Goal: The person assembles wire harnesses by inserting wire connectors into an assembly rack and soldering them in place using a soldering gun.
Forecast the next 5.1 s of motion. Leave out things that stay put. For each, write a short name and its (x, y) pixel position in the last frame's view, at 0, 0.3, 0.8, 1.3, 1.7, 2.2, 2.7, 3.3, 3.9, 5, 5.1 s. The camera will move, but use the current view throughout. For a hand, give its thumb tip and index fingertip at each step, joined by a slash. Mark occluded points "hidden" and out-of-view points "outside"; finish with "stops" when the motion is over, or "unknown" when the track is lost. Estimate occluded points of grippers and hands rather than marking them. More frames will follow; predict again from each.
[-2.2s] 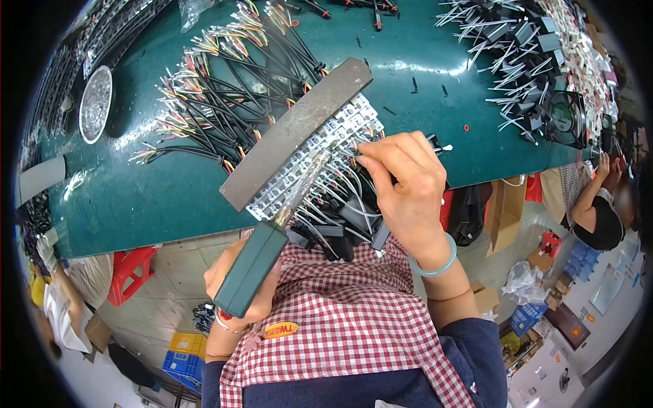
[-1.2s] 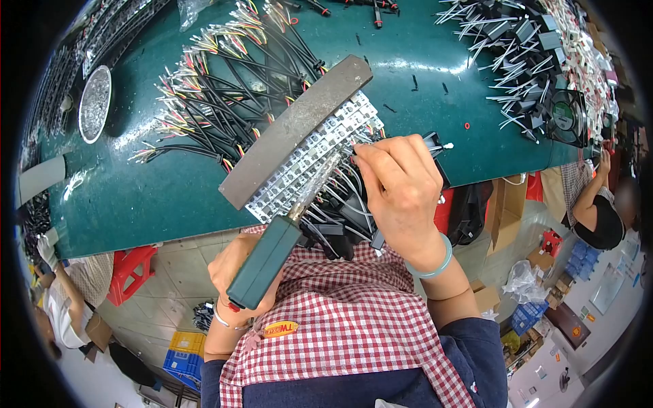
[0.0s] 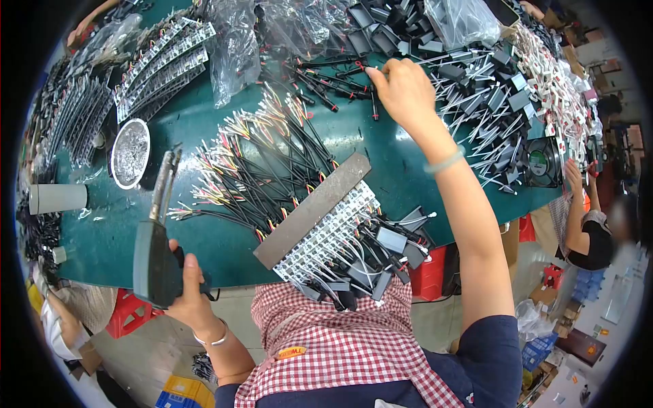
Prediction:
green soldering gun: (157, 247) (179, 251) (253, 227) (264, 244) (267, 242) (271, 248) (286, 240) (272, 286) (283, 303) (286, 302) (279, 309)
short black cable with colored leads: hidden (373, 80) (318, 263) (322, 283) (325, 280) (330, 270) (337, 267) (353, 235) stops
left hand: (187, 256)/(161, 242) (210, 261)/(184, 244) (303, 269)/(275, 228) (308, 284)/(287, 246) (313, 282)/(291, 244) (318, 272)/(293, 240) (326, 267)/(306, 238) (295, 304)/(285, 282) (292, 312)/(288, 301) (294, 310)/(286, 294) (290, 313)/(283, 299)
right hand: (373, 73)/(387, 74) (375, 78)/(379, 77) (327, 268)/(320, 252) (327, 284)/(328, 275) (327, 285)/(329, 272) (334, 271)/(337, 262) (343, 270)/(345, 261) (359, 244)/(357, 239) stops

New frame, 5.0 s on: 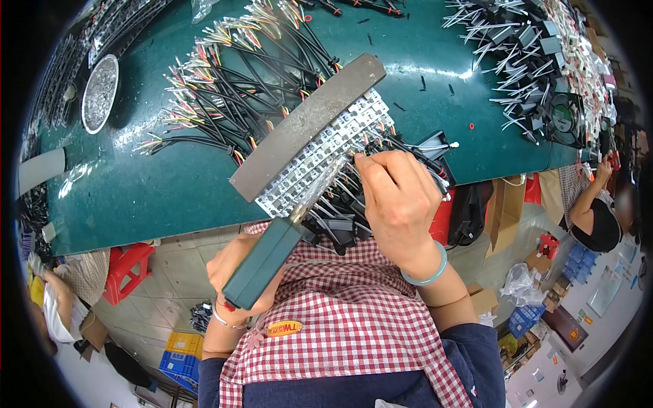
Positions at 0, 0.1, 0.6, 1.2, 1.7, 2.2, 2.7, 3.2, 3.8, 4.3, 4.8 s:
green soldering gun: (272, 248) (263, 257) (262, 252) (271, 249) (283, 252) (258, 267) (263, 259) (270, 254) (272, 253) (119, 303) (129, 201)
left hand: (283, 258)/(272, 236) (277, 261)/(268, 243) (272, 263)/(266, 246) (281, 259)/(270, 241) (282, 261)/(273, 247) (269, 268)/(263, 257) (271, 266)/(267, 253) (279, 264)/(270, 247) (278, 262)/(269, 249) (138, 262)/(115, 253) (163, 206)/(137, 192)
right hand: (365, 173)/(363, 160) (366, 173)/(364, 161) (366, 163)/(367, 156) (367, 169)/(364, 160) (367, 172)/(364, 161) (368, 173)/(363, 162) (361, 170)/(362, 163) (359, 171)/(359, 164) (361, 171)/(360, 164) (361, 172)/(360, 168) outside

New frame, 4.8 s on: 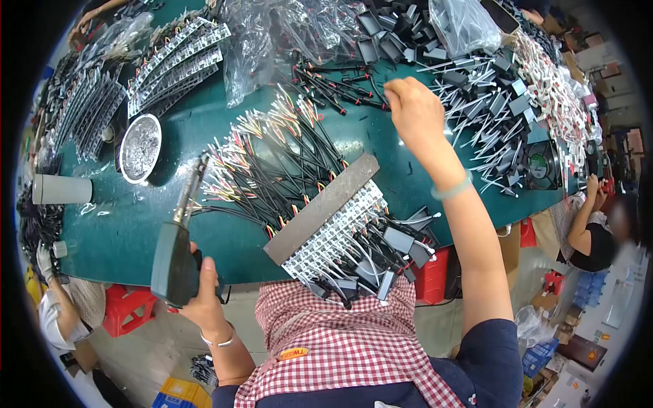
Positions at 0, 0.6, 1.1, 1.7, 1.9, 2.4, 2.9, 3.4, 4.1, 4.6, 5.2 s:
green soldering gun: (175, 251) (211, 246) (259, 245) (263, 266) (268, 263) (283, 251) (269, 291) (276, 311) (285, 308) (276, 315) (275, 311)
short black cable with colored leads: (380, 94) (371, 157) (333, 309) (328, 298) (341, 298) (349, 283) (359, 258) (356, 259) (355, 258) (355, 258) (360, 254)
left hand: (206, 260)/(183, 246) (249, 262)/(221, 236) (300, 288)/(282, 250) (311, 295)/(291, 263) (316, 289)/(294, 258) (323, 278)/(301, 249) (290, 307)/(282, 284) (287, 318)/(282, 308) (292, 316)/(286, 302) (288, 318)/(281, 306) (285, 319)/(279, 308)
right hand: (388, 94)/(390, 91) (386, 172)/(387, 174) (348, 308)/(344, 304) (321, 303)/(325, 287) (328, 291)/(334, 284) (336, 278)/(341, 271) (352, 248)/(354, 243) stops

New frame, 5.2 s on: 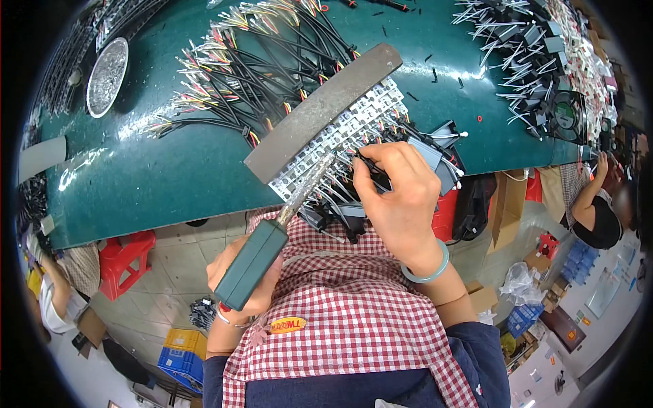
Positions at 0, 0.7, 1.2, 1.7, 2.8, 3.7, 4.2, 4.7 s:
short black cable with colored leads: (374, 170) (374, 167) (378, 157) (373, 172) stops

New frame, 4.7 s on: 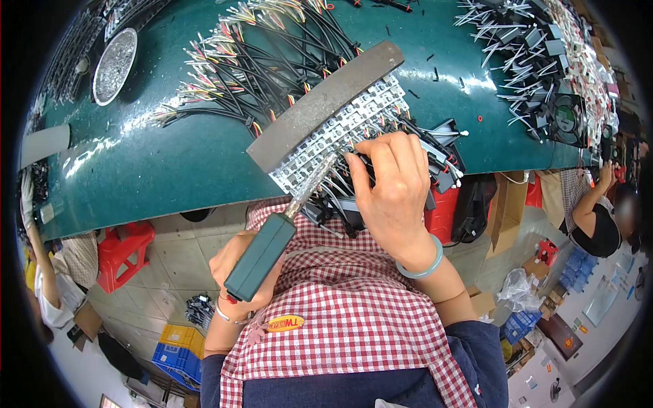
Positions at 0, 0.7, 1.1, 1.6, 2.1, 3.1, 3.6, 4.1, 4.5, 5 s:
green soldering gun: (269, 242) (259, 247) (270, 242) (262, 249) (268, 241) (261, 246) (264, 243) (270, 241) (256, 244) (256, 244)
short black cable with colored leads: (368, 166) (368, 166) (366, 171) (367, 172) (366, 172) (373, 164) (365, 162) (361, 160) (366, 155) (361, 149)

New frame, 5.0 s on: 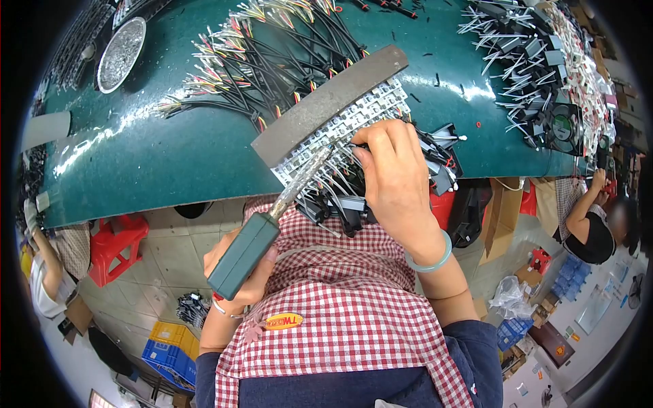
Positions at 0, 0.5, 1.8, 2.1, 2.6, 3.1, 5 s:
green soldering gun: (254, 241) (150, 219) hidden (247, 220) (218, 217) (196, 215) (246, 237)
short black cable with colored leads: (364, 149) (364, 147) (376, 153) (380, 155) (366, 154) (365, 154) (358, 158)
left hand: (269, 252)/(259, 234) (182, 221)/(157, 211) unknown

